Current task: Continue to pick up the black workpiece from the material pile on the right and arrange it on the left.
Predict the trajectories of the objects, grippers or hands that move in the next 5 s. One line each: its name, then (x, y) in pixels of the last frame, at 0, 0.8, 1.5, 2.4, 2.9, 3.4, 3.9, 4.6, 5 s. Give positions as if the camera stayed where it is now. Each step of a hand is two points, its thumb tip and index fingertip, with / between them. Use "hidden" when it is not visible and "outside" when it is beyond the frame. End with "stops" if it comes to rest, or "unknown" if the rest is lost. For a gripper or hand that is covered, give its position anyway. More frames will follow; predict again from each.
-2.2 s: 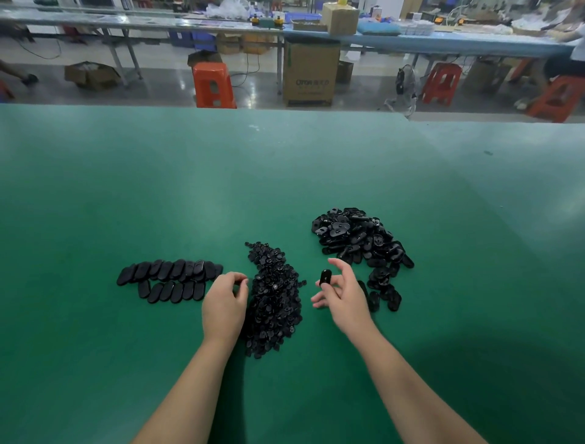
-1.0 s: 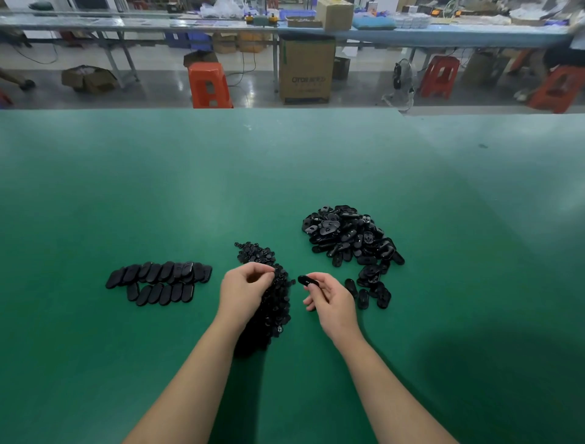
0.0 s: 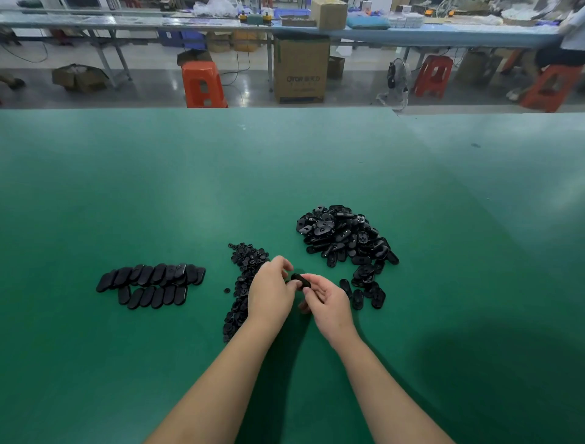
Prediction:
black oval plastic workpiece: (301, 281) (305, 284) (305, 283) (106, 306) (107, 299) (105, 299) (108, 300) stops
left hand: (296, 280)/(292, 272) (299, 283)/(298, 287) (299, 284)/(303, 267) (107, 314)/(99, 320) (125, 308)/(121, 300) (115, 313)/(116, 308) (121, 308)/(118, 300) (188, 291)/(191, 290) (217, 285)/(220, 288)
right hand: (307, 292)/(301, 278) (307, 286)/(300, 283) (309, 284)/(303, 282) (311, 283)/(303, 287) (310, 283)/(302, 288) stops

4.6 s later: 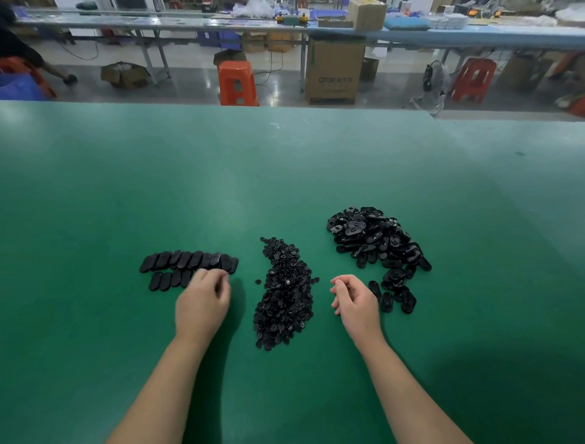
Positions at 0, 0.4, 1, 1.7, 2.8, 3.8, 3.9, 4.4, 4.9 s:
black oval plastic workpiece: (374, 289) (374, 289) (374, 287) (370, 288) (336, 281) stops
left hand: (223, 279)/(225, 278) (250, 276)/(252, 279) (252, 279)/(255, 281) (254, 281)/(254, 284) (249, 283)/(254, 278) (320, 279)/(326, 279) stops
right hand: (339, 283)/(330, 287) (337, 284)/(329, 287) (369, 286)/(375, 279) (362, 287)/(367, 288) (337, 285)/(335, 285) (338, 287)/(335, 279) stops

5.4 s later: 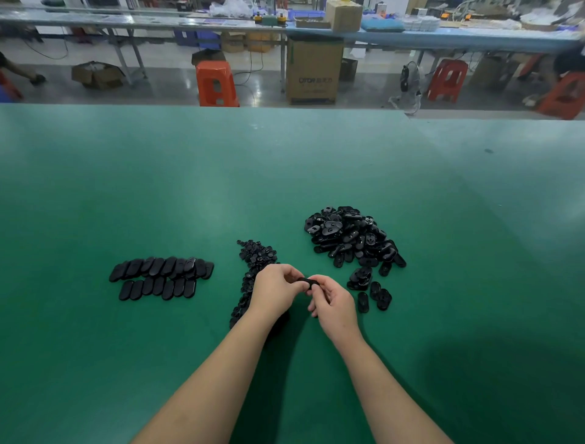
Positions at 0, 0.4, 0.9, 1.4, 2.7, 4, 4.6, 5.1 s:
black oval plastic workpiece: (308, 282) (311, 281) (311, 282) (313, 283) (180, 286) stops
black oval plastic workpiece: (363, 302) (363, 302) (363, 302) (363, 302) (363, 302) (363, 302) (361, 299) (340, 305)
left hand: (307, 284)/(302, 281) (306, 284)/(306, 286) (306, 282)/(304, 285) (306, 282)/(308, 279) (232, 272)/(233, 258) (236, 278)/(238, 281) (237, 278)/(238, 282) (230, 275)/(230, 278)
right hand: (315, 288)/(307, 282) (315, 284)/(308, 283) (314, 286)/(308, 283) (316, 283)/(313, 284) (316, 284)/(308, 287) (304, 293)/(298, 294) (353, 295)/(358, 285) (329, 308)/(337, 292)

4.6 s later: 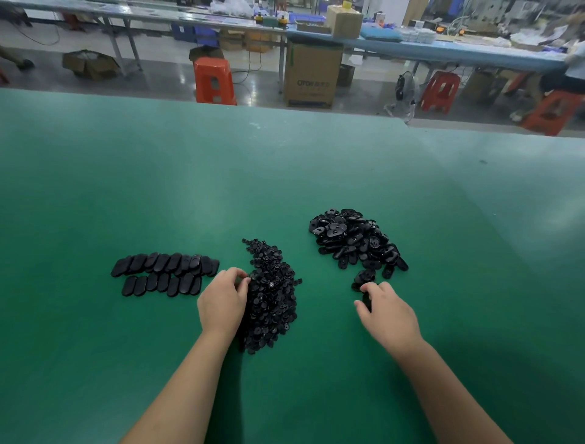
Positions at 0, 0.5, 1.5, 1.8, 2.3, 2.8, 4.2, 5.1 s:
black oval plastic workpiece: (367, 300) (346, 306) (320, 286) (321, 284) (318, 281) (323, 279) stops
left hand: (244, 277)/(244, 280) (237, 273)/(238, 277) (241, 276)/(241, 271) (235, 272)/(238, 265) (299, 274)/(304, 275) (311, 276)/(313, 277) (318, 283)/(319, 282) (318, 284)/(317, 284)
right hand: (358, 297)/(363, 287) (335, 309)/(343, 293) (318, 288)/(314, 288) (323, 286)/(316, 279) (325, 288)/(317, 277) (320, 289)/(322, 287) (326, 288)/(318, 280) (325, 285)/(319, 282)

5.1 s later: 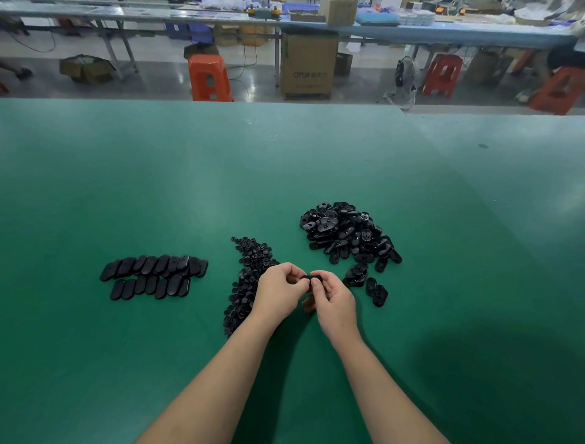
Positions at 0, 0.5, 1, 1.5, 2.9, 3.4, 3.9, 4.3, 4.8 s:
black oval plastic workpiece: (312, 277) (312, 279) (315, 279) (295, 274) (160, 283) stops
black oval plastic workpiece: hidden hidden hidden (359, 270) (359, 270) (359, 270) (361, 271) (361, 272) (309, 283)
left hand: (306, 281)/(305, 281) (308, 281)/(305, 282) (308, 281)/(307, 282) (292, 278)/(289, 271) (236, 272)/(240, 269) (230, 278)/(235, 274) (232, 280)/(238, 274) (236, 279)/(236, 279) (231, 272)/(231, 279)
right hand: (314, 282)/(308, 278) (315, 283)/(308, 280) (314, 280)/(311, 281) (317, 278)/(312, 274) (315, 283)/(307, 283) (329, 280)/(321, 277) (362, 273)/(360, 266) (362, 274)/(360, 269) (318, 279)/(307, 278)

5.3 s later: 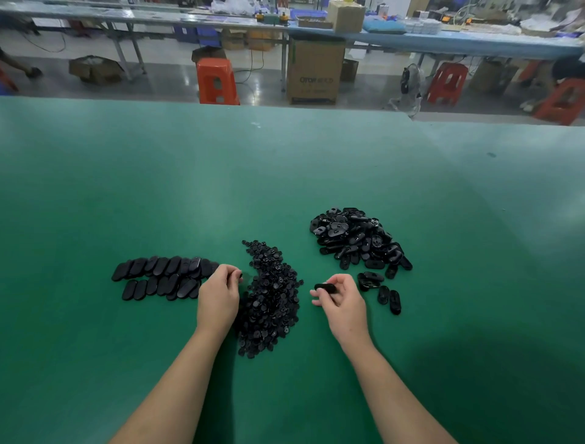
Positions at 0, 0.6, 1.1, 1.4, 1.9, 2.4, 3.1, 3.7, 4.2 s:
left hand: (234, 272)/(239, 277) (237, 277)/(244, 274) (237, 278)/(244, 273) (256, 271)/(260, 270) (313, 281)/(320, 281) (313, 279)/(318, 281) (321, 283)/(318, 278) (320, 281)/(320, 283) (320, 279)/(323, 277)
right hand: (321, 291)/(325, 286) (335, 282)/(325, 279) (331, 286)/(325, 276) (328, 285)/(324, 281) (330, 287)/(322, 281) (326, 287)/(319, 281) (329, 286)/(321, 284) stops

